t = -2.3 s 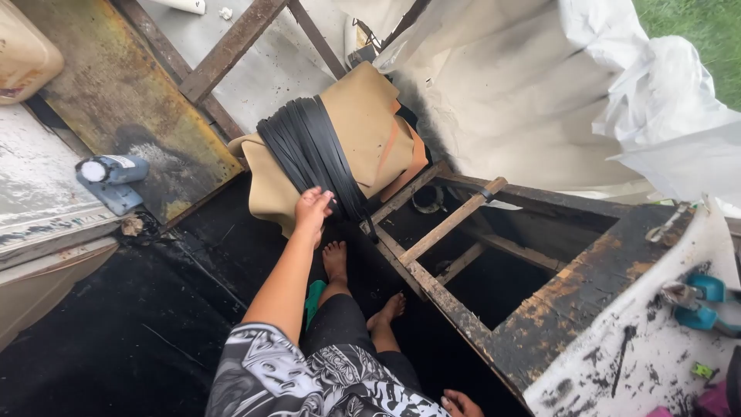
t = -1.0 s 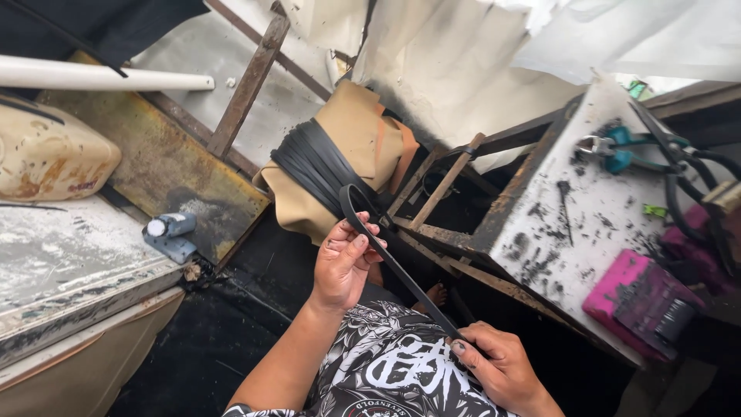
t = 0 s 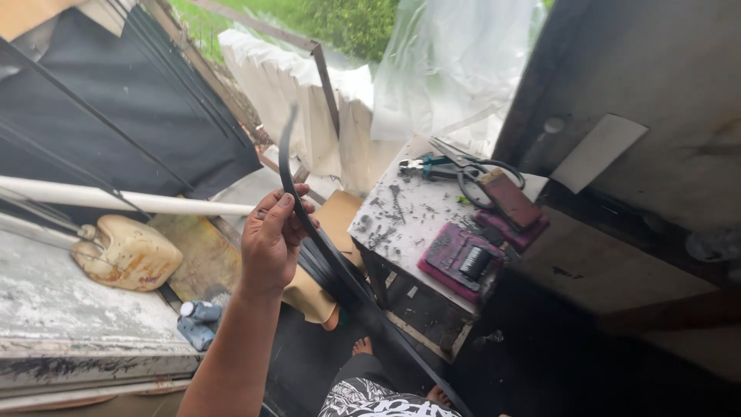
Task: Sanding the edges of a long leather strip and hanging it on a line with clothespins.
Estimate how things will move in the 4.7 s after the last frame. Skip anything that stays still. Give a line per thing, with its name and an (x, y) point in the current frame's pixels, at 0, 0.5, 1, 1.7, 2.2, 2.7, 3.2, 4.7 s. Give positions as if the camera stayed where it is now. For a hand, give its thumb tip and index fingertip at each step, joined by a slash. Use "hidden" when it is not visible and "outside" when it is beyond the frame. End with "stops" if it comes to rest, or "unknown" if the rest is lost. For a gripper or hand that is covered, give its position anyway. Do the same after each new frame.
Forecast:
long black leather strip: (361, 299) (405, 293) (390, 295) (346, 270) (350, 224) (382, 249) (378, 259) (371, 266)
reddish-brown sanding block: (509, 198) (509, 198) (509, 198) (509, 198) (511, 198) (512, 199) (513, 199) (319, 336)
left hand: (286, 197)/(302, 189) (378, 140)/(397, 140) (435, 137)/(439, 141) (311, 309)/(365, 293) (316, 309)/(341, 309) (339, 315)/(350, 301) (336, 316)/(352, 294) (327, 307)/(349, 298)

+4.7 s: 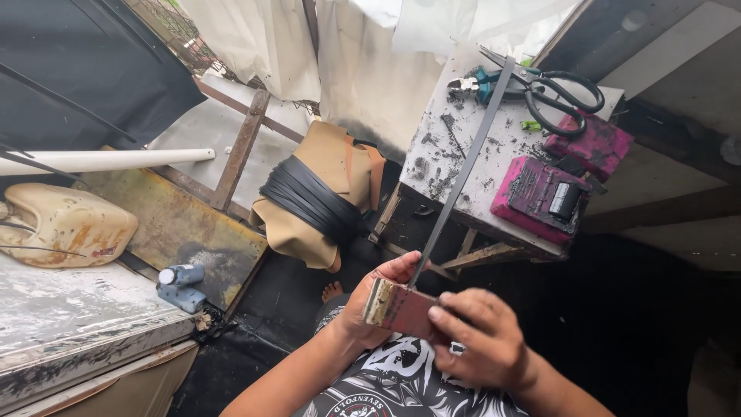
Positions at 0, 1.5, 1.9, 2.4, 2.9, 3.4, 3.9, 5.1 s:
long black leather strip: (442, 220) (445, 222) (461, 196) (452, 220) (451, 214) (452, 213) (451, 217) (449, 220)
reddish-brown sanding block: (405, 310) (411, 317) (461, 241) (429, 276) (417, 300) (421, 295) (435, 271) (404, 335)
left hand: (401, 275)/(418, 258) (414, 289)/(424, 258) (411, 302)/(423, 263) (409, 301)/(423, 268) (409, 288)/(423, 257) (398, 305)/(418, 264) (401, 286)/(419, 260) (415, 300)/(426, 263)
right hand: (445, 314)/(446, 295) (449, 327)/(449, 307) (466, 287)/(469, 269) (460, 299)/(458, 281) (453, 303)/(454, 287) (454, 313)/(454, 289) (457, 308)/(457, 287) (451, 338)/(444, 318)

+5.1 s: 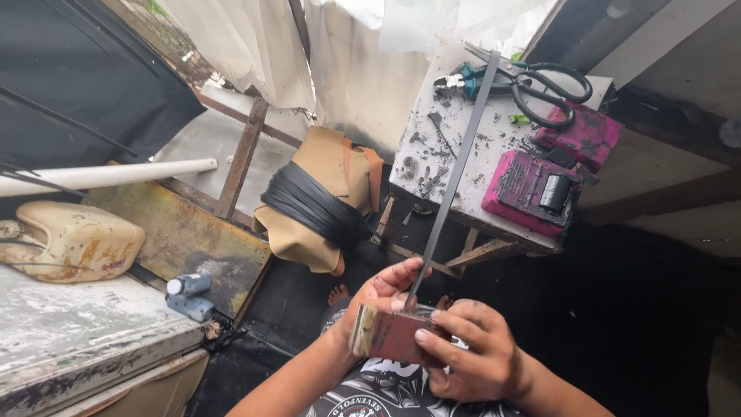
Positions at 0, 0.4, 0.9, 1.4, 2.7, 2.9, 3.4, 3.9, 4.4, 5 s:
long black leather strip: (440, 220) (442, 213) (446, 198) (441, 201) (444, 222) (445, 204) (437, 233) (434, 232) (449, 206) (443, 217)
reddish-brown sanding block: (394, 336) (422, 271) (444, 240) (439, 247) (476, 245) (466, 249) (420, 301) (426, 290) (454, 246) (416, 300)
left hand: (408, 301)/(420, 263) (405, 289)/(416, 265) (391, 307)/(412, 267) (403, 287)/(407, 270) (399, 306)/(409, 276) (403, 306)/(414, 281) (403, 303)/(418, 270) (408, 299)/(418, 267) (404, 307)/(420, 271) (404, 294)/(418, 256)
right hand: (441, 337)/(434, 318) (449, 311)/(447, 289) (465, 286)/(465, 264) (460, 282)/(465, 255) (484, 283)/(500, 259) (475, 285)/(490, 261) (456, 333)/(452, 308) (453, 332)/(448, 310) (466, 290)/(464, 273) (455, 308)/(452, 289)

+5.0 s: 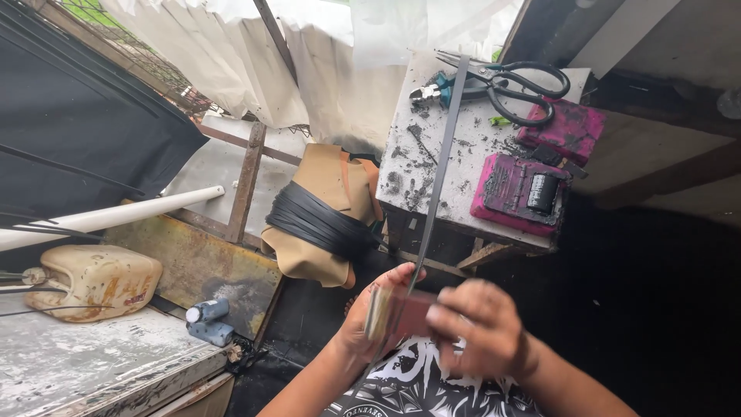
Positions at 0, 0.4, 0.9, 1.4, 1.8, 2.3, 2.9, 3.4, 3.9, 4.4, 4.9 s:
long black leather strip: (430, 226) (432, 211) (432, 229) (428, 232) (437, 224) (436, 220) (430, 224) (438, 207) (434, 226) (433, 226) (440, 208)
reddish-brown sanding block: (405, 315) (442, 251) (425, 273) (406, 324) (438, 263) (437, 253) (403, 301) (443, 240) (411, 306) (407, 308) (446, 243)
left hand: (398, 307)/(411, 266) (394, 318)/(409, 278) (398, 318)/(416, 276) (394, 318)/(412, 281) (398, 328)/(417, 291) (395, 332)/(416, 285) (402, 294)/(410, 277) (396, 315)/(414, 270) (392, 320)/(388, 295) (403, 302)/(416, 277) (397, 312)/(413, 275)
right hand: (446, 318)/(439, 300) (458, 292)/(455, 274) (456, 302)/(452, 281) (450, 334)/(442, 309) (465, 305)/(454, 290) (469, 299)/(462, 273) (443, 331)/(435, 305) (462, 283)/(459, 261) (454, 310)/(444, 292) (447, 327)/(440, 306) (467, 279)/(464, 257)

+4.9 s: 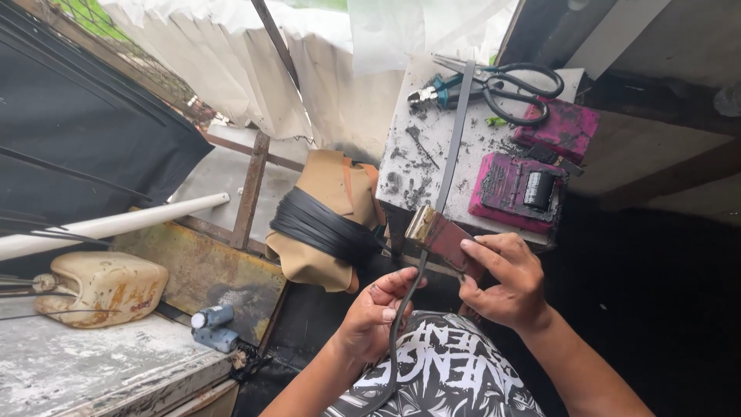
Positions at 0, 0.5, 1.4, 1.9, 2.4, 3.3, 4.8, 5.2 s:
long black leather strip: (440, 208) (434, 208) (439, 204) (397, 207) (391, 193) (441, 212) (447, 223) (440, 214)
reddish-brown sanding block: (446, 241) (436, 244) (440, 245) (485, 215) (495, 216) (446, 255) (432, 288) (448, 258)
left hand: (399, 311)/(415, 275) (398, 301)/(404, 272) (396, 314)/(411, 271) (381, 236)/(387, 214) (380, 215)/(384, 193) (405, 309)/(421, 271) (404, 298)/(421, 279) (412, 305)/(421, 288)
right hand: (466, 276)/(463, 254) (446, 298)/(450, 269) (456, 287)/(453, 266) (491, 259)/(499, 226) (498, 261)/(509, 230) (460, 295)/(463, 271) (464, 321)/(455, 298) (472, 292)/(471, 264)

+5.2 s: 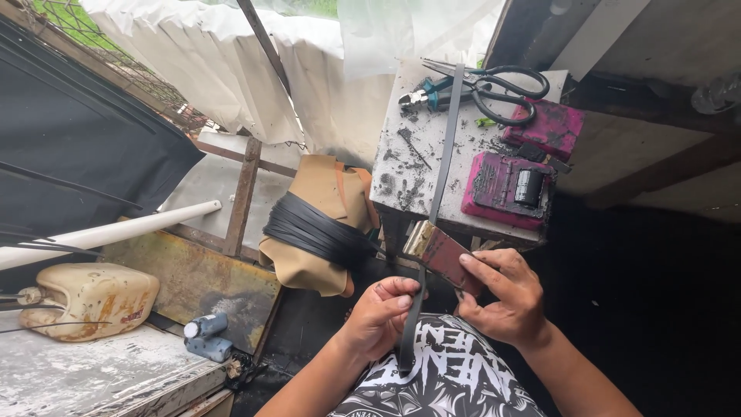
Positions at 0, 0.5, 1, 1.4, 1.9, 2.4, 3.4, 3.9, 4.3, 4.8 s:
long black leather strip: (434, 212) (438, 221) (443, 221) (447, 196) (442, 212) (438, 219) stops
reddish-brown sanding block: (443, 255) (404, 328) (418, 298) (465, 235) (441, 250) (429, 274) (404, 328) (426, 283) (408, 323) (420, 292)
left hand: (409, 304)/(417, 287) (403, 295)/(419, 269) (405, 303)/(421, 274) (407, 300)/(420, 278) (406, 294)/(419, 261) (408, 293)/(421, 260) (405, 308)/(416, 271) (400, 314)/(418, 275) (397, 313)/(417, 275) (402, 293)/(419, 264)
right hand: (468, 288)/(466, 260) (454, 328)/(441, 308) (452, 323)/(446, 299) (484, 267)/(489, 241) (456, 292)/(458, 271) (453, 299)/(453, 278) (451, 332)/(440, 312) (457, 317)/(449, 293) (451, 319)/(438, 302) (446, 323)/(448, 293)

